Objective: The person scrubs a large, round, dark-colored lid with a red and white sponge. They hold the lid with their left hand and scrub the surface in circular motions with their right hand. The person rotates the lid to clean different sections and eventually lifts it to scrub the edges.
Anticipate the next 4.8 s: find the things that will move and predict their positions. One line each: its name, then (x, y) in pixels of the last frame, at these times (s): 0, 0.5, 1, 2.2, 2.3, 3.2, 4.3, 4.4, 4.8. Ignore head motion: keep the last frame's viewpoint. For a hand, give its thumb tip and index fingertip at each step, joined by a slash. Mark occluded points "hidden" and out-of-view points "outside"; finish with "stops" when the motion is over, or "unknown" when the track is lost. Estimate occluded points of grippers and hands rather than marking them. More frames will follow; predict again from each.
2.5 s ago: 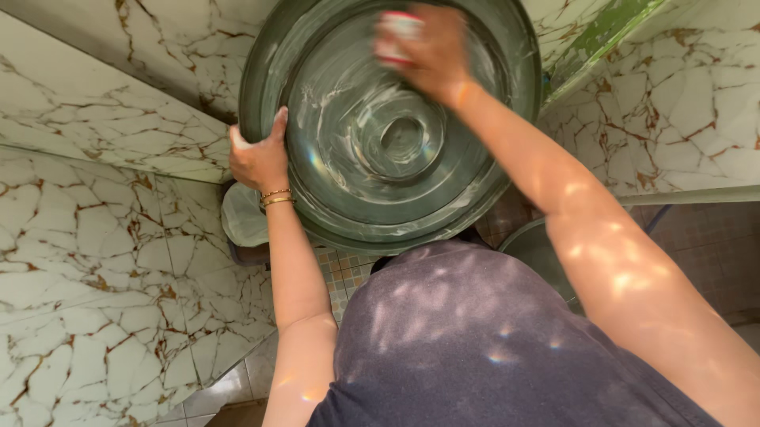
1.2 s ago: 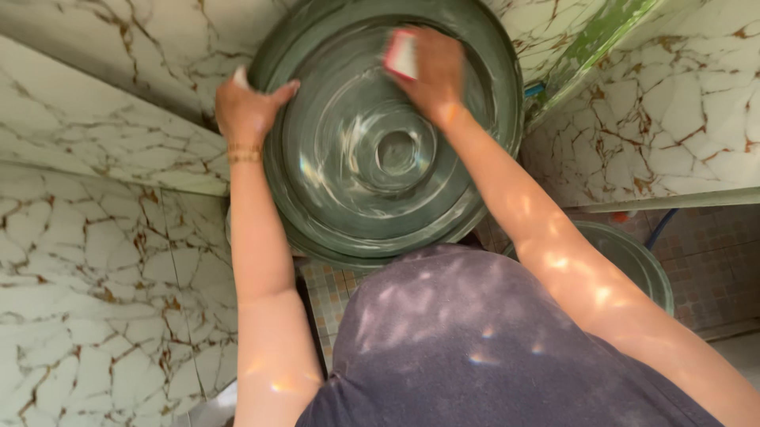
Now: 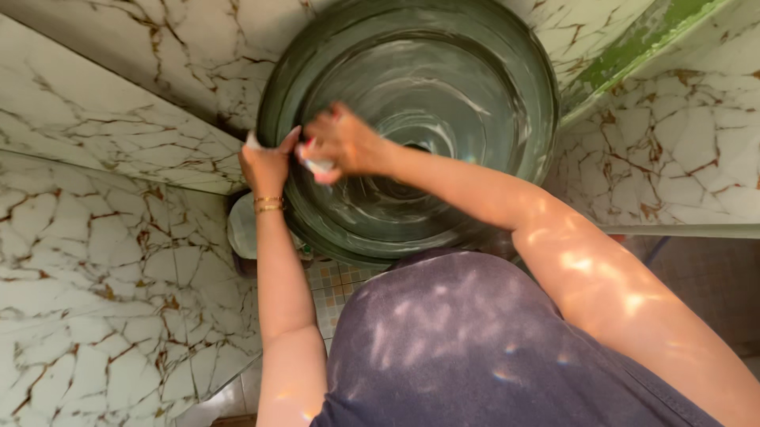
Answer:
large round dark green lid: (407, 128) (401, 120) (394, 124) (395, 137) (393, 144) (388, 137) (393, 129) stops
red and white sponge: (318, 161) (474, 109) (479, 102) (341, 102) (338, 104) (436, 99) (365, 50) (311, 79) (494, 92)
left hand: (300, 133)/(266, 138) (298, 173)/(277, 175) (301, 183)/(279, 189) (256, 131)/(240, 110) (291, 108)/(239, 91) (303, 110)/(241, 114) (302, 112)/(250, 120) stops
right hand: (322, 172)/(307, 145) (448, 111)/(485, 85) (452, 102)/(482, 87) (323, 125)/(321, 86) (323, 126)/(321, 86) (416, 121)/(441, 94) (354, 75)/(371, 38) (312, 98)/(312, 51) (472, 87)/(525, 58)

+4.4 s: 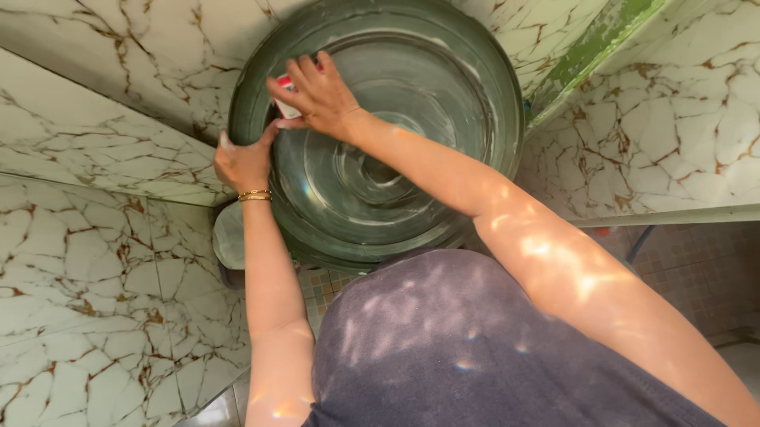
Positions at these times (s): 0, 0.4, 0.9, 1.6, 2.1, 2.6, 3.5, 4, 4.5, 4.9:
large round dark green lid: (376, 135) (378, 136) (384, 137) (376, 139) (354, 125) (342, 130) (286, 68) (312, 66) (306, 72) (310, 78)
red and white sponge: (290, 95) (469, 98) (324, 32) (286, 67) (461, 202) (532, 166) (458, 104) (418, 70) (443, 50) (293, 173)
left hand: (284, 126)/(230, 135) (281, 130)/(233, 140) (283, 145)/(243, 163) (277, 147)/(237, 159) (262, 161)/(232, 174) (205, 223)/(197, 208) (75, 154)/(127, 173) (159, 177)/(200, 175) (171, 182)/(212, 193) (189, 182)/(229, 183)
right hand: (292, 113)/(288, 68) (447, 94)/(495, 64) (327, 55)/(331, 33) (298, 81)/(303, 57) (472, 159)/(489, 154) (561, 126)/(514, 125) unknown

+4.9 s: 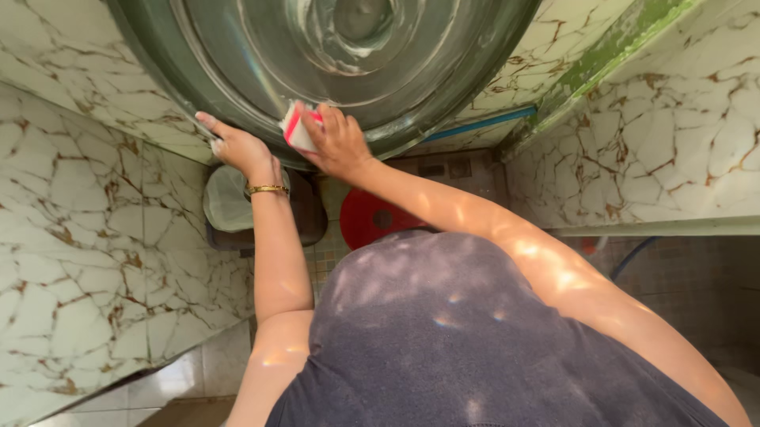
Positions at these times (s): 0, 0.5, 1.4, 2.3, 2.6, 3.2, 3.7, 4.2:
large round dark green lid: (332, 36) (318, 43) (306, 4) outside (362, 9) (340, 13) outside (457, 109)
red and white sponge: (302, 126) (457, 40) (403, 118) outside outside outside outside (731, 4)
left hand: (198, 116)/(236, 127) (202, 128)/(241, 132) (213, 124)/(236, 134) (194, 95)/(223, 112) (206, 107)/(236, 124) (111, 163)/(125, 109) (134, 81)/(152, 41) (199, 110)/(239, 70)
right hand: (311, 155)/(308, 120) (443, 42)/(489, 16) (394, 130)/(411, 106) outside unknown

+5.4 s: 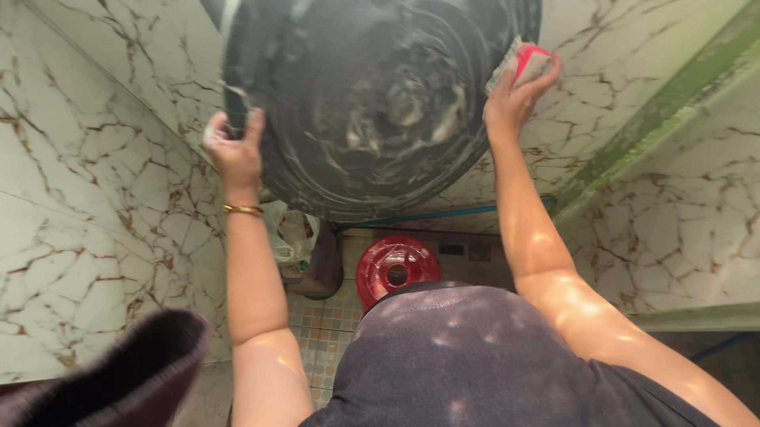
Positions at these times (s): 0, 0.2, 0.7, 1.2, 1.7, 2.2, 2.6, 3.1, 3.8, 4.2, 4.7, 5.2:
large round dark green lid: (382, 89) (373, 93) (372, 87) (389, 77) (378, 99) (385, 108) (387, 107) (392, 107) (390, 112) (388, 103) (382, 100) (375, 97)
red and white sponge: (524, 66) (472, 28) (464, 23) (366, 80) (364, 159) (408, 170) (370, 136) (390, 110) (393, 144) (471, 39) (500, 60) (376, 9)
left hand: (259, 114)/(242, 116) (264, 127)/(246, 127) (257, 113)/(241, 114) (267, 86)/(249, 93) (264, 81)/(237, 94) (272, 88)/(250, 103) (279, 80)/(254, 93) (288, 75)/(262, 87) (283, 75)/(258, 87) (284, 79)/(256, 92) (284, 76)/(254, 91) (283, 71)/(247, 89)
right hand: (519, 49)/(575, 37) (443, 42)/(483, 28) (442, 33)/(485, 21) (368, 94)/(394, 76) (366, 168)/(362, 150) (403, 183)/(420, 150) (371, 153)/(360, 132) (392, 136)/(391, 117) (393, 163)/(401, 147) (445, 43)/(472, 25) (465, 56)/(490, 36) (365, 43)/outside

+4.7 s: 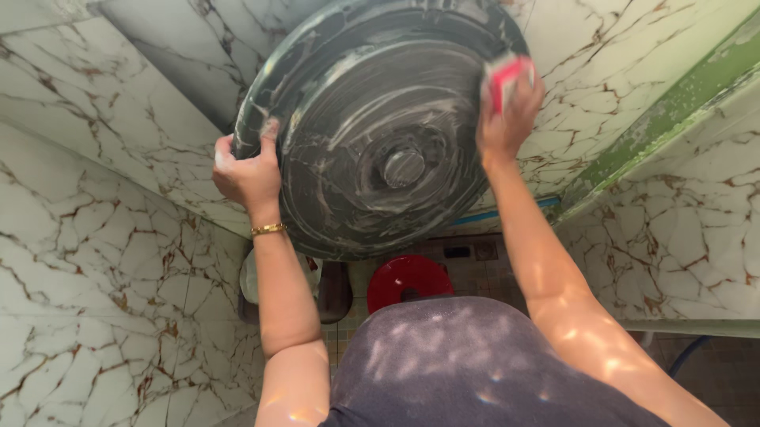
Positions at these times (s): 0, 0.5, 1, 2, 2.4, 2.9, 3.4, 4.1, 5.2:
large round dark green lid: (382, 133) (375, 131) (377, 140) (364, 162) (364, 181) (394, 215) (399, 214) (394, 231) (385, 238)
red and white sponge: (508, 81) (370, 45) (292, 86) (508, 88) (456, 71) (305, 126) (367, 136) (398, 153) (466, 178)
left hand: (275, 122)/(244, 141) (273, 118)/(236, 142) (272, 119)/(234, 134) (255, 234)/(259, 244) (275, 251)/(251, 260) (325, 163)/(286, 163) (324, 165)/(286, 167) (296, 206)/(264, 218) (355, 232)/(343, 220)
right hand: (468, 79)/(495, 57) (361, 82)/(386, 26) (292, 136)/(277, 87) (476, 83)/(522, 63) (430, 72)/(467, 41) (306, 143)/(308, 101) (357, 149)/(362, 120) (376, 166)/(395, 137) (451, 177)/(474, 159)

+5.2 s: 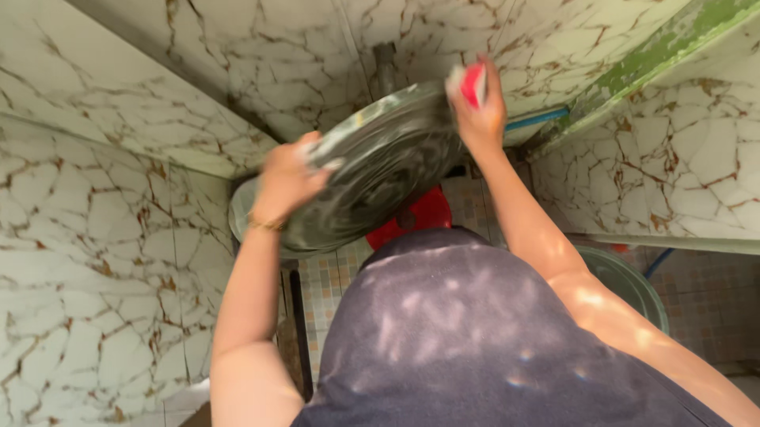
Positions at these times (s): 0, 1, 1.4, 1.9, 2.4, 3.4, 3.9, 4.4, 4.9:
large round dark green lid: (374, 168) (441, 157) (478, 155) (487, 135) (471, 152) (482, 125) (501, 107) (479, 139) (494, 140)
red and white sponge: (470, 85) (564, 81) (457, 127) (580, 46) (481, 93) (513, 68) (473, 121) (553, 51) (522, 71)
left hand: (337, 165)/(322, 150) (365, 205)/(356, 196) (445, 162)/(444, 152) (433, 191)/(438, 173) (458, 140)/(458, 125) (442, 149)/(436, 138) (455, 158)/(458, 145) (432, 161)/(418, 145) (464, 160)/(453, 152)
right hand: (451, 85)/(480, 59) (542, 91)/(530, 71) (450, 141)/(476, 75) (547, 41)/(602, 1) (460, 122)/(478, 71) (490, 104)/(504, 78) (453, 139)/(482, 90) (531, 85)/(549, 52) (489, 102)/(561, 35)

